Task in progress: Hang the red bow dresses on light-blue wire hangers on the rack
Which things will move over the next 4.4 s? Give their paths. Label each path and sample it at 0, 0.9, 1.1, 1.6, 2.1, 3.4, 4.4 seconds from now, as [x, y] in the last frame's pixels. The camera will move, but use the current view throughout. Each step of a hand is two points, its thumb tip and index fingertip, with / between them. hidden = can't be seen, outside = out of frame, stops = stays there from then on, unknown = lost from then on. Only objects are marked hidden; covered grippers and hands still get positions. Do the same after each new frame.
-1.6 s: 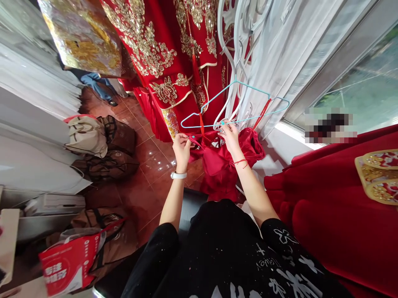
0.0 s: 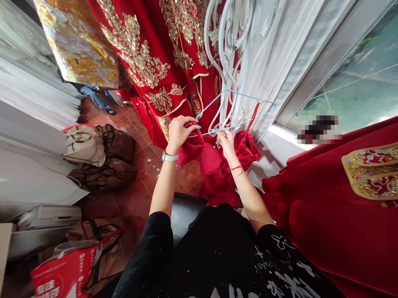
red bow dress: [218, 166] [223, 163] [225, 164] [225, 161] [224, 161] [221, 156] [220, 153]
light-blue wire hanger: [231, 111] [234, 110] [234, 112] [233, 112] [232, 109] [224, 107] [226, 106]
left hand: [198, 126]/[196, 123] [199, 126]/[195, 130] [196, 127]/[192, 130] [197, 128]/[192, 130] [195, 126]/[192, 128] [191, 138]/[185, 133] [201, 123]/[197, 118]

